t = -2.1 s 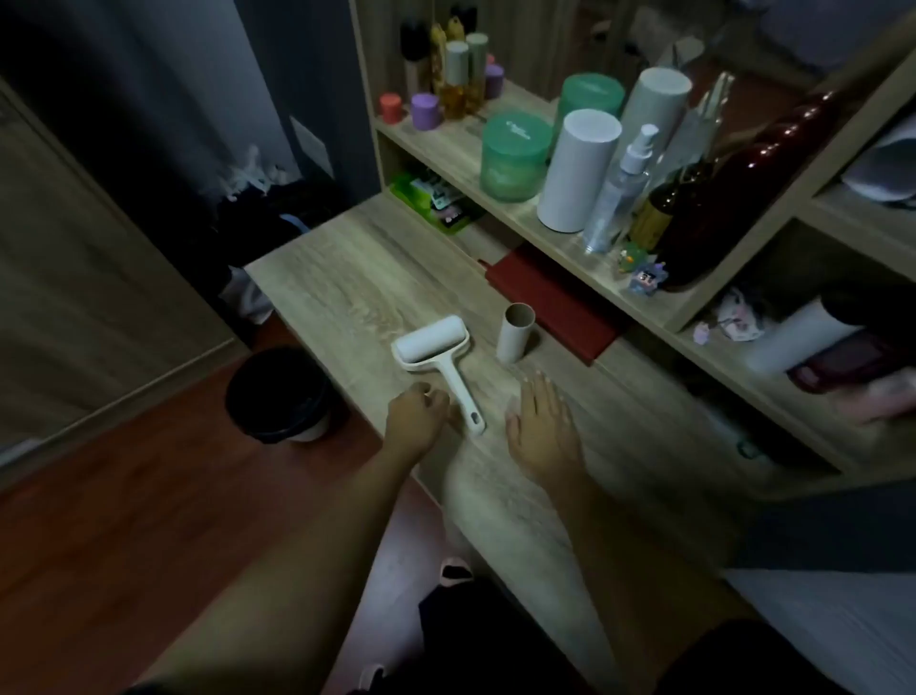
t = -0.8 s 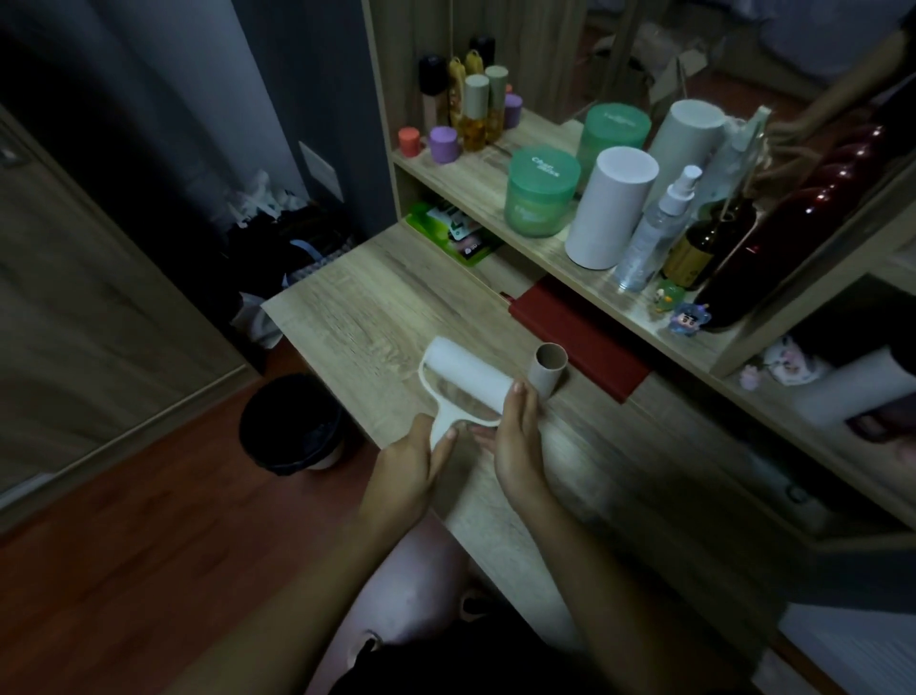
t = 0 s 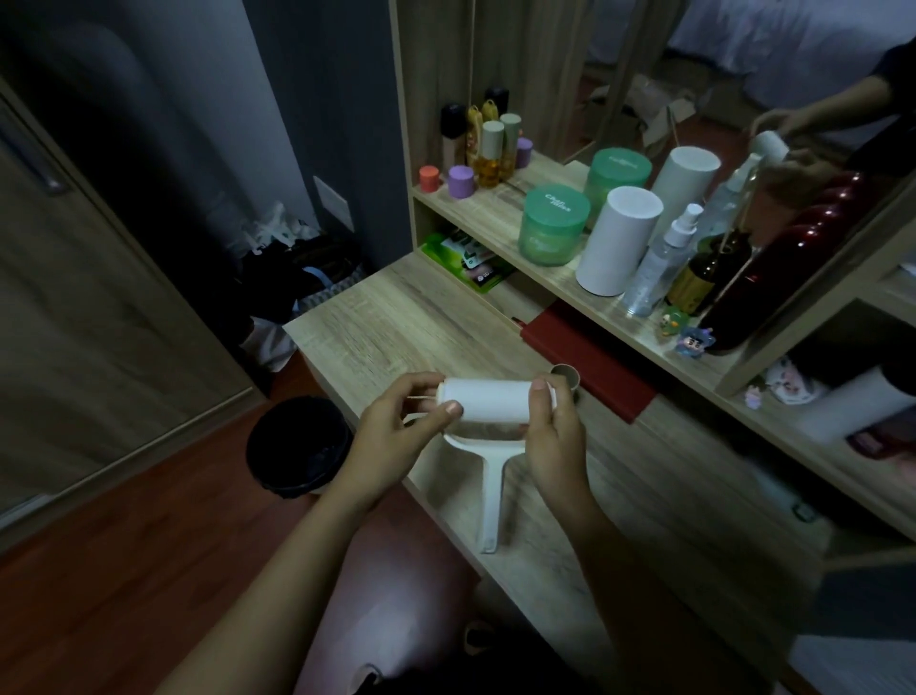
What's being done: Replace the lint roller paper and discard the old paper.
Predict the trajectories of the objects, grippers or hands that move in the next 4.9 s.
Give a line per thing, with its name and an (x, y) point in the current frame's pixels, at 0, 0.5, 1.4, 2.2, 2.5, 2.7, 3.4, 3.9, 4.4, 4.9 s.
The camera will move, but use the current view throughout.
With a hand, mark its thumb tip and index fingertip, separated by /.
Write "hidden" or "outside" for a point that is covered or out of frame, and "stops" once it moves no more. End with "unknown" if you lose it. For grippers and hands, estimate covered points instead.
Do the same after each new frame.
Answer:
white lint roller handle: (494, 459) (509, 470) (486, 489) (507, 474) (521, 477) (519, 469) (508, 479) (513, 468) (576, 469) (576, 469)
old white lint paper roll: (494, 400) (501, 406) (493, 407) (477, 403) (468, 404) (470, 403) (423, 397) (444, 395) (513, 413) (516, 430)
round white end cap: hidden hidden hidden hidden hidden hidden (465, 385) (486, 386) (564, 417) (608, 472)
left hand: (457, 406)/(450, 381) (471, 419)/(454, 397) (449, 391)/(448, 353) (444, 403)/(434, 379) (438, 402)/(434, 379) (439, 404)/(436, 387) (392, 402)/(390, 394) (414, 398)/(409, 389) (485, 405)/(474, 389) (488, 420)/(474, 399)
right hand: (537, 381)/(526, 380) (549, 379)/(533, 380) (537, 395)/(522, 398) (537, 397)/(520, 371) (538, 399)/(517, 377) (537, 398)/(519, 372) (510, 425)/(513, 442) (523, 424)/(517, 430) (561, 418)/(565, 395) (607, 471)/(612, 458)

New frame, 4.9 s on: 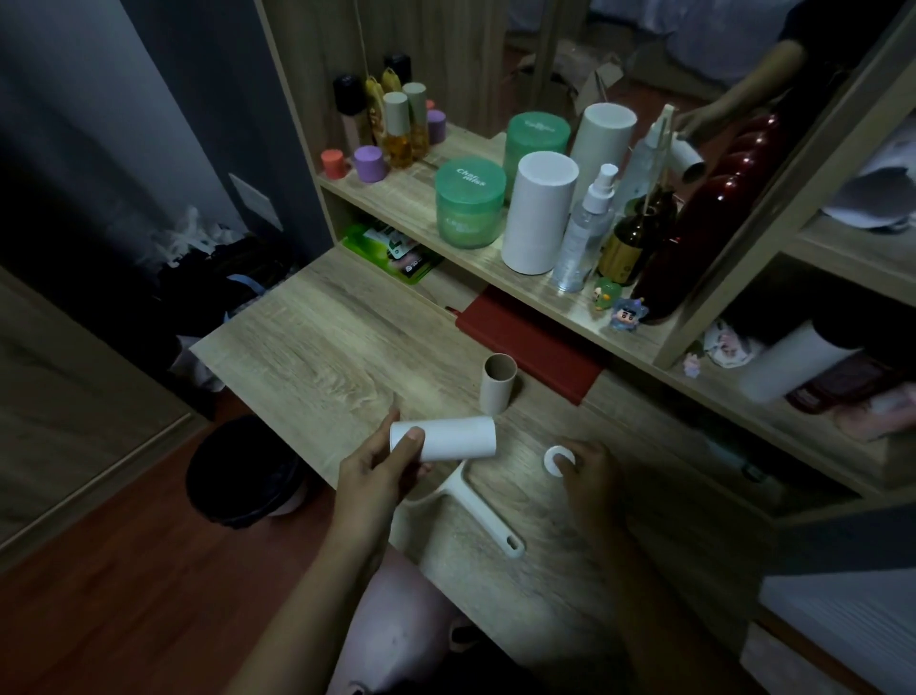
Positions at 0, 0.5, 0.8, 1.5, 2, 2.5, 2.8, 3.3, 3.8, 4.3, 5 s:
old white lint paper roll: (444, 438) (504, 426) (549, 422) (571, 408) (593, 403) (531, 345) (310, 368) (211, 435) (270, 478) (267, 489) (267, 489)
round white end cap: hidden hidden hidden (510, 433) (528, 471) stops
left hand: (414, 430)/(401, 406) (480, 417)/(471, 397) (509, 407)/(517, 400) (530, 440)/(514, 430) (528, 481)/(514, 448) (412, 361)/(401, 348) (156, 393)/(157, 384) (91, 467)/(83, 471) (194, 483)/(176, 491) (193, 483)/(177, 488) outside/(19, 356)
right hand: (558, 459)/(563, 444) (579, 418)/(561, 413) (581, 424)/(586, 402) (595, 436)/(619, 422) (606, 439)/(614, 387) (515, 385)/(526, 327) (237, 411)/(261, 354) (138, 454)/(168, 423) (226, 485)/(242, 466) (217, 480)/(242, 449) (62, 333)/(110, 301)

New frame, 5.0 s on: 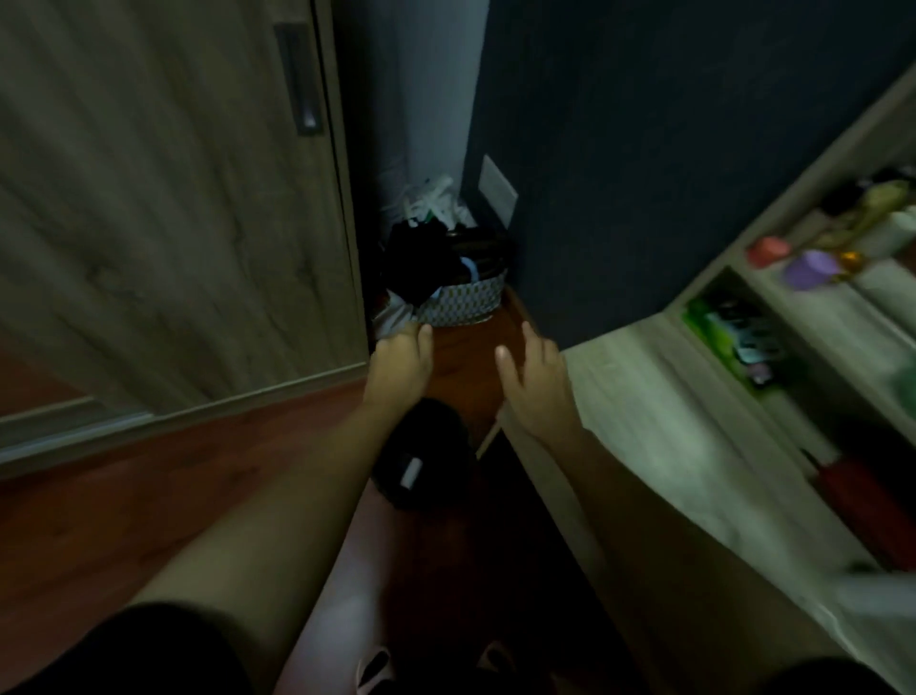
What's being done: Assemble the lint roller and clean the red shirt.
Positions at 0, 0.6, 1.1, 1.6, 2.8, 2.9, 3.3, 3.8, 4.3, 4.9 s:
new white lint paper roll: (876, 593) (876, 593) (876, 593) (912, 588) outside outside outside outside outside outside
left hand: (423, 323)/(419, 332) (787, 517)/(760, 489) outside outside outside outside outside outside outside outside
right hand: (501, 345)/(527, 318) outside outside outside outside outside outside outside outside outside

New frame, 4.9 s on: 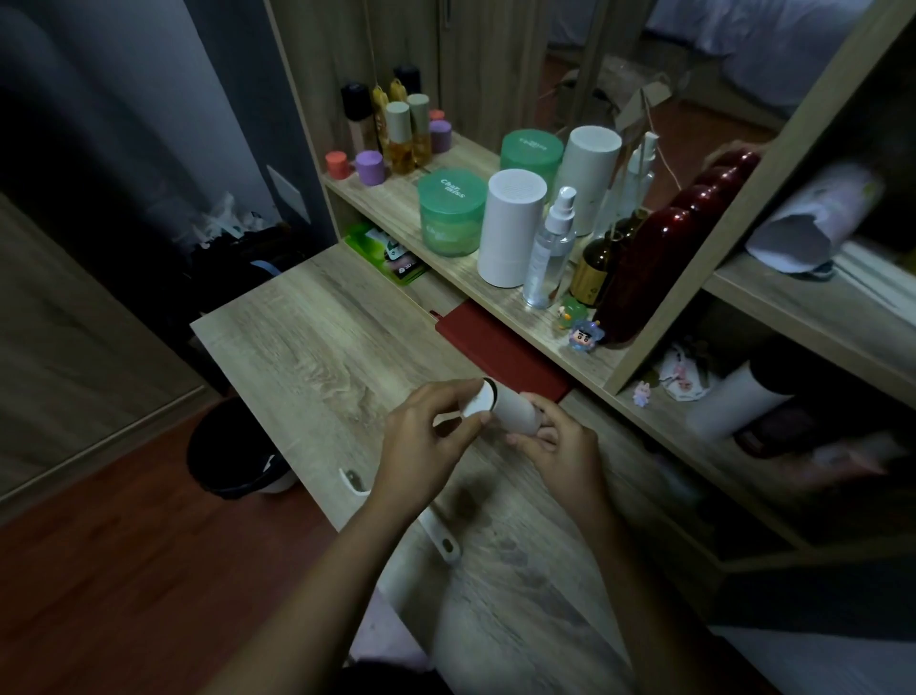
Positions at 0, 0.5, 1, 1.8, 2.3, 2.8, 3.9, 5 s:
white lint roller handle: (426, 519) (426, 519) (426, 519) (426, 519) (382, 490) (356, 471) (362, 489) (376, 467)
new white lint paper roll: (510, 407) (493, 405) (487, 400) (385, 392) (346, 393) (340, 412) (350, 411) (378, 386)
round white end cap: hidden hidden hidden (427, 396) (374, 385) (364, 424) hidden hidden
round white end cap: (479, 400) (465, 393) (451, 385) (345, 389) hidden hidden hidden hidden
left hand: (486, 410)/(483, 380) (471, 405)/(464, 377) (453, 400)/(457, 379) (362, 378)/(353, 383) (331, 386)/(331, 391) (325, 394)/(330, 390) (389, 425)/(353, 368) (408, 405)/(372, 358)
right hand: (508, 442)/(522, 395) (500, 442)/(508, 396) (497, 434)/(508, 384) (444, 420)/(433, 383) (395, 489)/(418, 490) (416, 418)/(428, 438) (410, 419)/(439, 437) (437, 426)/(441, 443)

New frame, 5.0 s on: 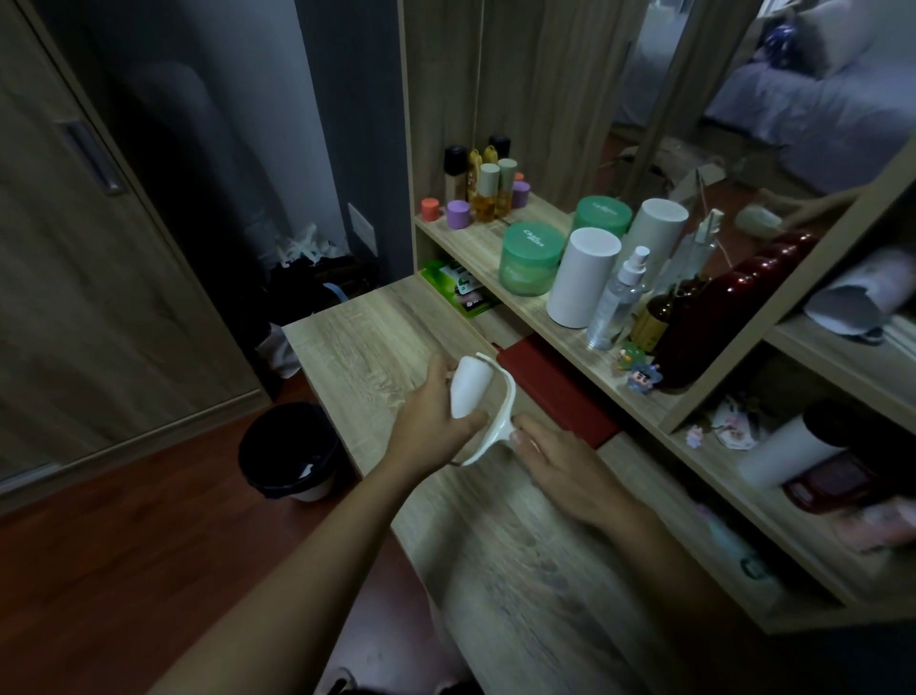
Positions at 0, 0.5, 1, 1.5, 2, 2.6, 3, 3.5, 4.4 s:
white lint roller handle: (505, 428) (510, 434) (539, 416) (528, 393) (324, 337) outside (8, 159) (92, 94) outside
new white lint paper roll: (468, 390) (487, 393) (503, 378) (496, 350) (335, 316) (63, 226) (75, 163) (136, 107) outside
round white end cap: hidden hidden (466, 414) hidden hidden (24, 249) (46, 183) (112, 120) outside
wooden sliding wardrobe door: (93, 301) (93, 301) (93, 301) (93, 301) (93, 301) (93, 301) (93, 301) outside outside
left hand: (487, 411)/(460, 368) (492, 408)/(481, 356) (461, 365)/(464, 345) (447, 357)/(452, 324) (250, 331)/(290, 321) outside (21, 221)/(28, 221) (93, 174)/(101, 168) outside
right hand: (513, 432)/(512, 449) (515, 442)/(512, 458) (542, 428)/(531, 440) (533, 404)/(533, 426) (359, 355)/(358, 375) (75, 273)/(95, 278) (94, 196)/(98, 206) (143, 136)/(153, 147) outside

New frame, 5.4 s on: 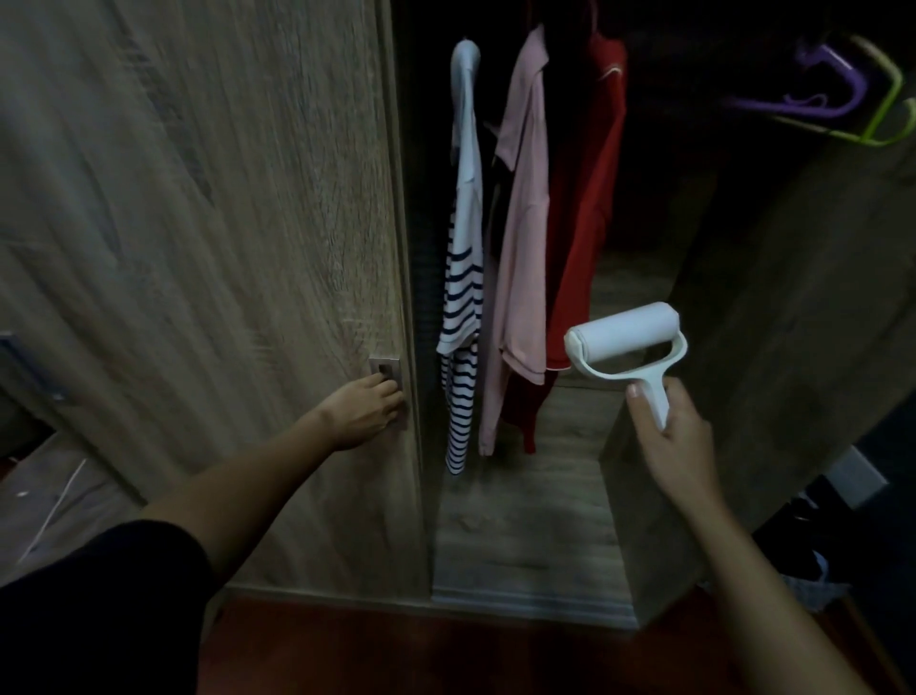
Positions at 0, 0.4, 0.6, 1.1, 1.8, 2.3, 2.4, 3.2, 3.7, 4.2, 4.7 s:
white lint roller handle: (651, 377) (673, 351) (713, 349) (741, 295) (656, 265) (548, 211) (520, 216) (468, 296) (478, 252) (481, 302) (490, 354)
new white lint paper roll: (624, 331) (648, 306) (688, 304) (714, 257) (634, 223) (515, 170) (485, 174) (431, 266) (445, 221) (452, 277) (472, 331)
round white end cap: (574, 344) (596, 318) (634, 313) (666, 270) (604, 228) (489, 178) (456, 179) (403, 287) (414, 234) (426, 290) hidden
wooden sliding wardrobe door: (222, 287) (200, 123) stops
red polo shirt on hanger: (575, 236) (575, 236) (575, 236) (607, 221) (544, 229) (537, 239) (518, 205) (496, 222) (502, 218) (492, 218) (495, 214)
left hand: (388, 413)/(403, 400) (477, 365)/(470, 358) (586, 267)/(563, 233) (610, 257)/(611, 270) (439, 185)/(427, 222) (397, 172)/(383, 197) (379, 166)/(371, 200) (362, 163)/(361, 201) (364, 159)/(367, 196) (373, 155)/(369, 197) (374, 159)/(369, 200)
right hand: (633, 388)/(633, 402) (658, 363)/(658, 377) (696, 361)/(696, 378) (724, 308)/(725, 325) (635, 298)/(630, 294) (544, 229)/(532, 229) (511, 239)/(500, 239) (470, 293)/(461, 277) (479, 269)/(473, 260) (484, 300)/(478, 292) (496, 351)/(488, 338)

